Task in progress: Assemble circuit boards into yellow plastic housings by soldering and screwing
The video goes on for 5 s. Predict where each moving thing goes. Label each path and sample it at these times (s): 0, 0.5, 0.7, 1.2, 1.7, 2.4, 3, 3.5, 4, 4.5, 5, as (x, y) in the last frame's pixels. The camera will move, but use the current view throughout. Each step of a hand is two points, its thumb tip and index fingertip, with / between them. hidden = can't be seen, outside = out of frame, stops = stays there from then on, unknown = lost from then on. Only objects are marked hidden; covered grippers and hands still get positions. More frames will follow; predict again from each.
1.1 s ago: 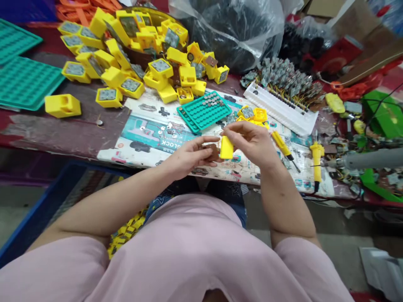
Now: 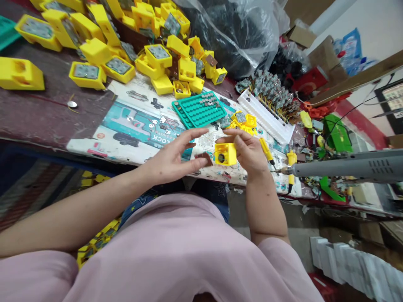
yellow plastic housing: (225, 154) (192, 139) (186, 132) (188, 132) (195, 136) (185, 139) (170, 129) (181, 134) (187, 140) (183, 140) (182, 138)
brown circuit board with grey keypad: (203, 159) (193, 160) (189, 156) (190, 152) hidden hidden (167, 144) hidden hidden hidden (179, 154)
left hand: (210, 163)/(211, 136) (192, 142)/(199, 129) (187, 133)/(193, 121) (197, 143)/(186, 123) (200, 153)/(193, 119) (183, 128)/(192, 129) (164, 110)/(177, 118) (178, 115)/(186, 120) (187, 129)/(192, 132) (181, 124)/(189, 129) (177, 119)/(188, 126)
right hand: (231, 140)/(220, 135) (222, 106)/(220, 106) (217, 106)/(217, 107) (207, 123)/(209, 124) (205, 139)/(204, 137) (201, 141)/(193, 141) (202, 104)/(200, 104) (197, 132)/(194, 131) (198, 143)/(192, 142) (203, 102)/(201, 103) (207, 98)/(207, 96)

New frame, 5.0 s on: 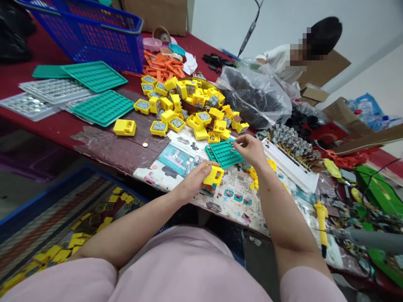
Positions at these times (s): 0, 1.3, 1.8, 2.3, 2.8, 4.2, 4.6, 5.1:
yellow plastic housing: (214, 176) (233, 188) (226, 185) (224, 179) (225, 186) (225, 190) (224, 189) (221, 187)
brown circuit board with grey keypad: (210, 189) hidden (232, 193) (236, 191) (240, 190) (241, 192) (240, 195) (238, 190)
left hand: (215, 163)/(218, 165) (239, 182)/(236, 181) (237, 187)/(232, 181) (229, 176)/(231, 175) (229, 179)/(231, 181) (237, 195)/(227, 183) (237, 193)/(227, 181) (233, 189)/(224, 179)
right hand: (233, 143)/(233, 142) (239, 189)/(243, 186) (257, 191)/(251, 186) (243, 198)/(243, 192) (239, 200)/(240, 180) (244, 201)/(244, 186) (241, 199)/(241, 194) (243, 200)/(242, 187)

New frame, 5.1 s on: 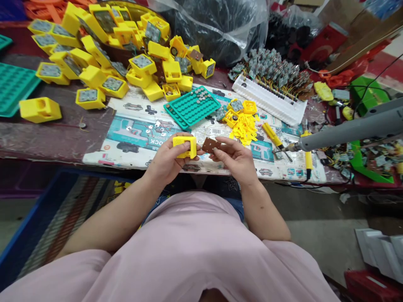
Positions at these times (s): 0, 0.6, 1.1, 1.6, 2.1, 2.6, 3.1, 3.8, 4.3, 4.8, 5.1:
yellow plastic housing: (185, 147) (189, 151) (188, 151) (190, 153) (188, 151) (196, 152) (201, 155) (200, 154) (203, 154) (204, 140) (204, 140)
brown circuit board with grey keypad: (211, 146) (211, 146) (212, 148) (213, 151) (218, 152) (219, 154) (213, 165) (206, 174) (206, 174) hidden hidden
small round black buzzer: hidden hidden hidden hidden hidden hidden (196, 153) (197, 153) (204, 147) (215, 147) (217, 152)
left hand: (196, 145)/(190, 138) (200, 150)/(196, 140) (197, 149)/(195, 141) (201, 153)/(197, 144) (200, 151)/(195, 142) (206, 154)/(199, 143) (189, 163)/(200, 150) (203, 164)/(201, 137) (199, 162)/(202, 135) (211, 154)/(210, 152) (213, 152)/(215, 154)
right hand: (213, 153)/(212, 141) (211, 156)/(212, 139) (209, 158)/(212, 141) (211, 152)/(213, 145) (217, 153)/(214, 151) (229, 158)/(222, 156) (221, 173)/(214, 173) (204, 154)/(204, 155) (208, 150)/(209, 153) (217, 157)/(212, 156) (223, 159)/(219, 158)

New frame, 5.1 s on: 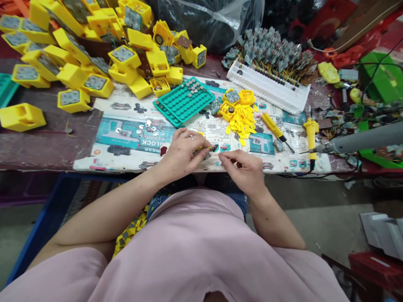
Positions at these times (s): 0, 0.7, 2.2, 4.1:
yellow soldering gun: (311, 131) (309, 134) (242, 132) (251, 194)
small round black buzzer: (214, 148) (222, 152) hidden (216, 152)
left hand: (209, 150)/(212, 151) (224, 162)/(233, 149) (261, 137)/(263, 139) (210, 159)/(207, 164)
right hand: (220, 156)/(216, 155) (310, 140)/(315, 140) (233, 178)/(246, 149) (243, 196)/(253, 197)

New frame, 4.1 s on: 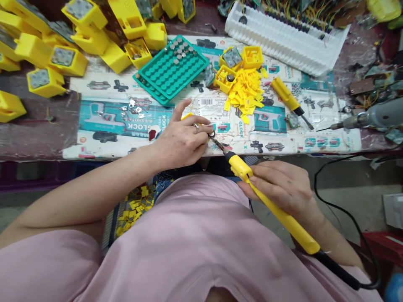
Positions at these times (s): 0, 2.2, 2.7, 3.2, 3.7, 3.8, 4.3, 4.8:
yellow soldering gun: (251, 180) outside outside outside (385, 145) (383, 146) (379, 144) (378, 143)
grey electric screwdriver: (383, 115) (383, 115) (383, 115) outside (344, 2) (313, 17) (239, 48) (230, 50)
left hand: (205, 142)/(201, 148) (251, 122)/(254, 122) (281, 116)/(277, 122) (332, 57)/(314, 69) (389, 55)/(374, 60) (364, 58)/(360, 59) (347, 64)/(352, 59) (373, 51)/(361, 59)
right hand: (241, 183)/(252, 184) (394, 168)/outside outside (367, 150)/(394, 142) (351, 137)/(383, 131) (350, 136)/(383, 130) (346, 135)/(374, 129) (345, 134)/(371, 129)

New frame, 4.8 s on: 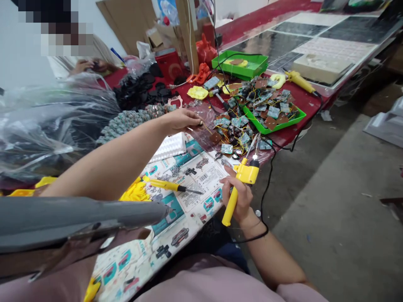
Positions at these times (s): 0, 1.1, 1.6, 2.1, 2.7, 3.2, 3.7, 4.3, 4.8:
yellow soldering gun: (244, 179) (244, 179) (252, 193) (205, 278) (136, 233) (135, 226) (141, 243) (141, 238) (136, 239)
small round black buzzer: (201, 123) hidden (136, 202) (135, 226) (135, 253) (138, 251) (136, 266) (136, 260) (135, 259)
grey electric screwdriver: (76, 226) (177, 129) (207, 109) stops
left hand: (200, 122)/(204, 124) (178, 152)/(188, 143) (125, 209)/(142, 184) (124, 252)/(140, 231) (125, 263)/(128, 253) (115, 267)/(128, 251) (126, 267)/(137, 256) (133, 265)/(139, 256) (137, 273)/(145, 264)
right hand: (225, 183)/(225, 179) (226, 184)/(225, 178) (231, 196)/(237, 189) (181, 285)/(169, 270) (134, 257)/(127, 247) (140, 246)/(124, 244) (143, 265)/(132, 259) (145, 260)/(132, 257) (134, 267)/(130, 255)

